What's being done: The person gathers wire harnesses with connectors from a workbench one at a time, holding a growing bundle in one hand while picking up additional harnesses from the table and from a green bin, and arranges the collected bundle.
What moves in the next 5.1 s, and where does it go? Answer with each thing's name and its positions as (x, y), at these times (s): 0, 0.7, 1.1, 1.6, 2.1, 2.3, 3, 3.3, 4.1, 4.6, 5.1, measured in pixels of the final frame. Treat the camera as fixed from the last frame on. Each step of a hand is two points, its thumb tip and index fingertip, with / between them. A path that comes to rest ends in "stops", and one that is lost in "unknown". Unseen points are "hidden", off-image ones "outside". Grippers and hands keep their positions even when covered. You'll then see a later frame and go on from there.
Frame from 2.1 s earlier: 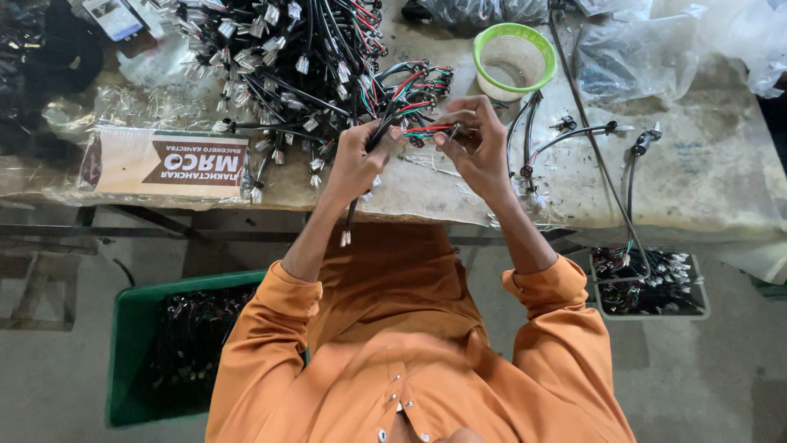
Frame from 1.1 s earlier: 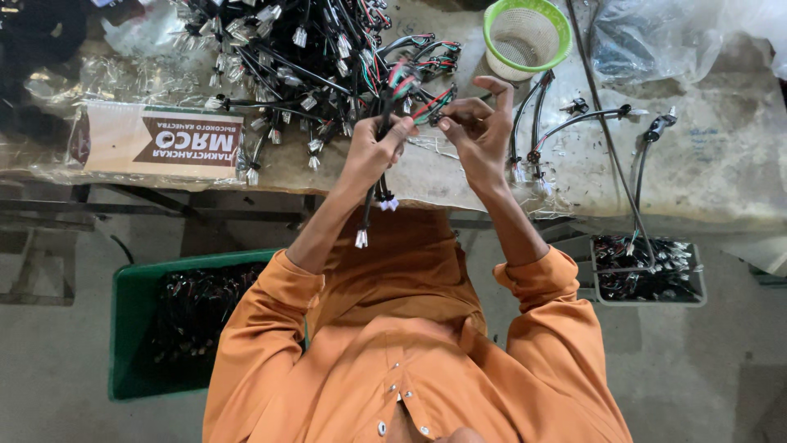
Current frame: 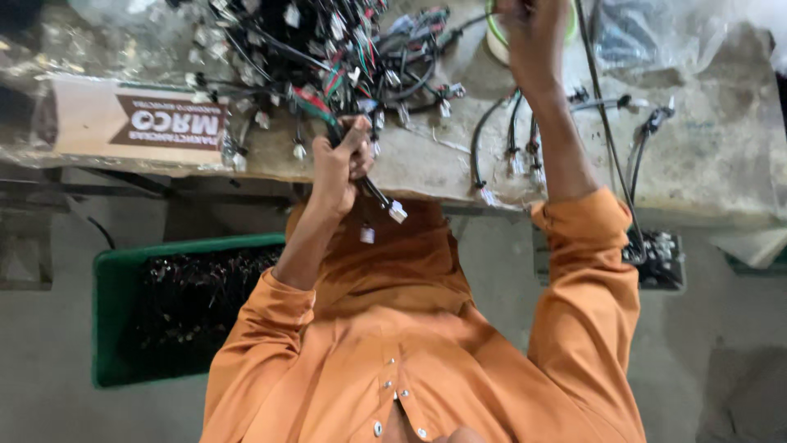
bundle of wire harnesses: (344, 148) (348, 182) (340, 210) (344, 207) (335, 218) (350, 211) (347, 215) (348, 264) (382, 268) (382, 270) (394, 269)
left hand: (362, 120)/(366, 133) (365, 180)/(366, 199) (359, 207)/(359, 215) (356, 205)/(349, 186) (354, 232)/(361, 204) (344, 215)/(365, 211) (362, 220)/(343, 216) (354, 268)/(344, 262) (388, 277)/(378, 272) (390, 279)/(389, 255) (387, 286)/(391, 281)
right hand: outside (431, 199)/(439, 187) (420, 217)/(415, 191) (371, 216)/(355, 209) (404, 204)/(404, 182) (390, 159)/(388, 115) (364, 209)/(350, 137) (395, 259)/(384, 238) (406, 262)/(402, 248) (428, 266)/(401, 249) (439, 267)/(417, 240)

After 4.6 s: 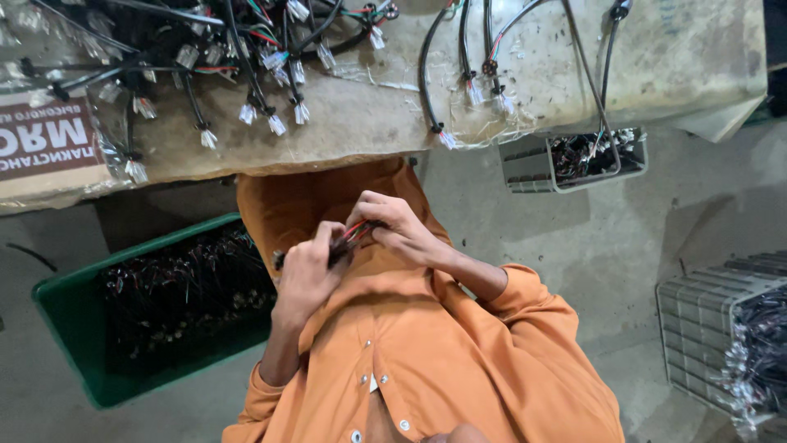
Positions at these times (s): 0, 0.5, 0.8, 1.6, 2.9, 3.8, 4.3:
bundle of wire harnesses: (337, 249) (349, 244) (298, 240) (264, 247) (371, 181) (315, 209) (225, 239)
black wire harness: (423, 68) (423, 68) (423, 68) (410, 119) hidden hidden hidden
black wire harness: (464, 43) (464, 43) (464, 43) (464, 43) (464, 43) (343, 209) hidden
left hand: (347, 252)/(340, 231) (347, 257)/(350, 250) (311, 236)/(316, 257) (269, 240)/(287, 264) (370, 183)/(373, 198) (308, 187)/(327, 204) (215, 215)/(237, 226)
right hand: (379, 235)/(349, 226) (389, 236)/(362, 216) outside (410, 2)/outside (452, 147)/(445, 136) (404, 180)/(396, 144) (715, 67)/(722, 65)

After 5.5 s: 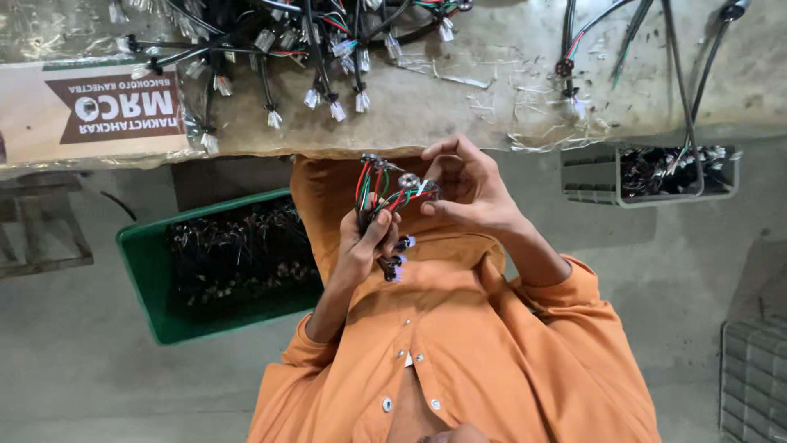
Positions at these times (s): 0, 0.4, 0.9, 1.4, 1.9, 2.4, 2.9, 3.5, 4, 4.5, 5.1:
bundle of wire harnesses: (379, 215) (378, 213) (382, 213) (323, 223) (316, 217) (360, 203) (315, 220) (359, 209) (347, 212) (351, 218) (349, 222)
black wire harness: hidden hidden hidden (439, 7) (439, 120) (391, 215) hidden hidden hidden hidden hidden
black wire harness: hidden hidden hidden hidden hidden hidden (473, 41) (380, 189) (393, 209) (396, 218) hidden
left hand: (383, 213)/(394, 218) (380, 212)/(392, 216) (388, 225)/(393, 228) (333, 213)/(345, 219) (323, 224)/(338, 230) (371, 211)/(378, 211) (323, 214)/(337, 228) (342, 188)/(356, 213) (352, 201)/(360, 226) (362, 216)/(377, 199) (358, 220)/(352, 242)
right hand: (424, 208)/(423, 159) (432, 196)/(428, 171) (423, 164)/(429, 137) (496, 7)/outside (508, 154)/(521, 184) (454, 211)/(443, 197) (519, 68)/(527, 62) (425, 213)/(421, 191) (445, 196)/(440, 181) (455, 184)/(453, 177) (440, 154)/(441, 143)

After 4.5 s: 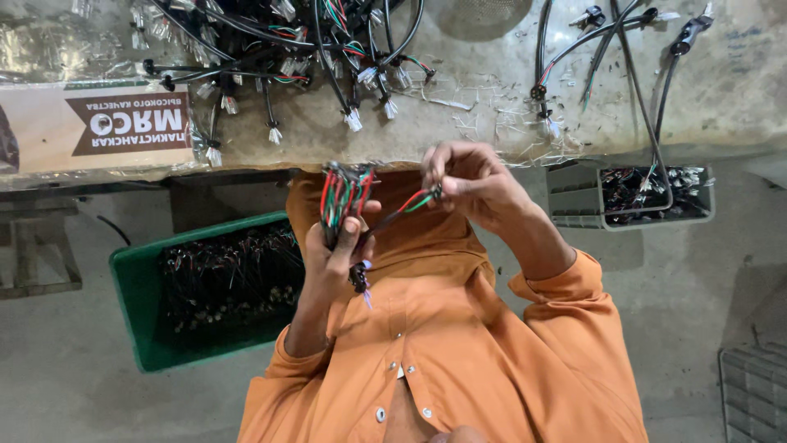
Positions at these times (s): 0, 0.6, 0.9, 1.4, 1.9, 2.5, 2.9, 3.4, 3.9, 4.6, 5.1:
bundle of wire harnesses: (344, 224) (342, 229) (307, 239) (347, 220) (324, 220) (292, 232) (313, 244) (322, 223) (348, 218) (300, 241) (341, 217)
black wire harness: hidden hidden (422, 77) (430, 242) hidden hidden hidden hidden hidden hidden hidden
black wire harness: hidden hidden hidden hidden hidden outside (420, 31) (485, 142) (399, 214) hidden hidden
black wire harness: hidden hidden hidden hidden hidden hidden hidden hidden hidden outside (402, 255)
left hand: (355, 221)/(370, 207) (352, 226)/(345, 250) (302, 234)/(315, 245) (355, 229)/(365, 239) (323, 211)/(332, 219) (310, 219)/(310, 209) (337, 237)/(326, 232) (343, 240)/(349, 238) (370, 227)/(374, 224) (311, 235)/(321, 249) (370, 226)/(362, 210)
right hand: (443, 185)/(441, 181) (428, 161)/(430, 152) (444, 90)/(449, 82) (431, 257)/(438, 238) (422, 125)/(396, 105) (484, 18)/(474, 10) (462, 30)/(459, 19) (475, 204)/(466, 200) (450, 207)/(454, 192) outside (426, 252)/(419, 244)

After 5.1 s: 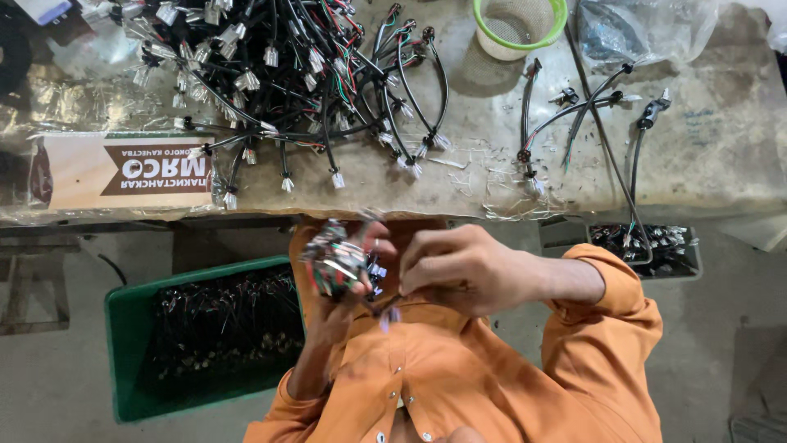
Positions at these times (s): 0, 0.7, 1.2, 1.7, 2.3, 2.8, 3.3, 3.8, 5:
bundle of wire harnesses: (341, 266) (311, 270) (316, 262) (382, 191) (370, 210) (367, 250) (305, 268) (299, 275) (327, 273)
black wire harness: hidden hidden hidden (418, 159) (407, 225) (417, 231) hidden hidden hidden
black wire harness: (443, 89) (443, 89) (471, 118) (493, 133) (493, 133) (493, 133) (493, 133) (495, 146) (381, 267)
left hand: (366, 275)/(360, 260) (335, 266)/(333, 265) (325, 242)/(336, 241) (405, 180)/(403, 181) (388, 214)/(392, 223) (393, 257)/(383, 258) (330, 260)/(325, 271) (312, 262)/(316, 272) (349, 268)/(344, 271)
right hand: (415, 297)/(409, 290) (409, 152)/(416, 143) (454, 184)/(457, 182) (422, 234)/(427, 227) (494, 212)/(489, 205) (457, 224)/(465, 217) (511, 122)/(492, 102) (527, 121)/(505, 112) (422, 268)/(430, 251)

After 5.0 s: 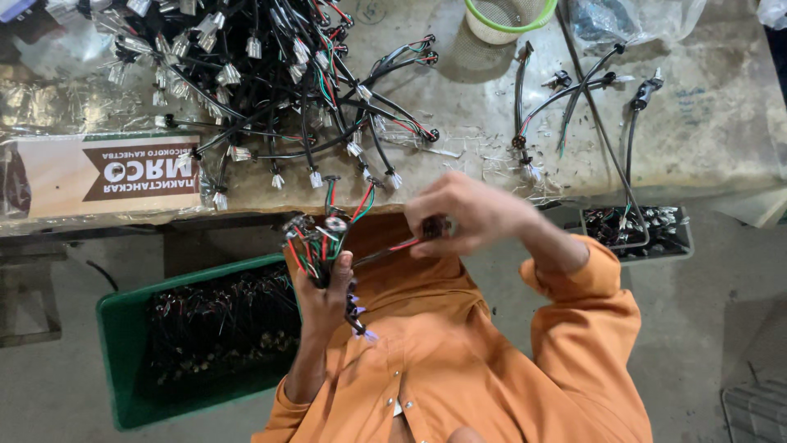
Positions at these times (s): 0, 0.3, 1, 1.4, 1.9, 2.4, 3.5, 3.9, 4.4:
bundle of wire harnesses: (325, 265) (319, 272) (320, 264) (313, 268) (311, 276) (306, 262) (293, 278) (329, 274) (307, 283)
black wire harness: (384, 71) (384, 71) (425, 236) (360, 267) hidden hidden hidden hidden hidden
black wire harness: hidden hidden hidden hidden (394, 81) (414, 81) (565, 88) (418, 246) (377, 292)
left hand: (347, 258)/(341, 261) (340, 269)/(326, 255) (350, 261)/(341, 235) (342, 267)/(335, 266) (338, 273)/(339, 272) (329, 251)/(329, 259) (313, 268)/(317, 281) (366, 281)/(348, 251) (337, 283)/(330, 277)
right hand: (420, 254)/(427, 236) (421, 90)/(417, 53) (417, 242)/(415, 233) (400, 272)/(419, 272) (438, 102)/(426, 94) (466, 112)/(476, 88) (580, 58)/(572, 55) (424, 271)/(416, 262) (449, 326)/(444, 308)

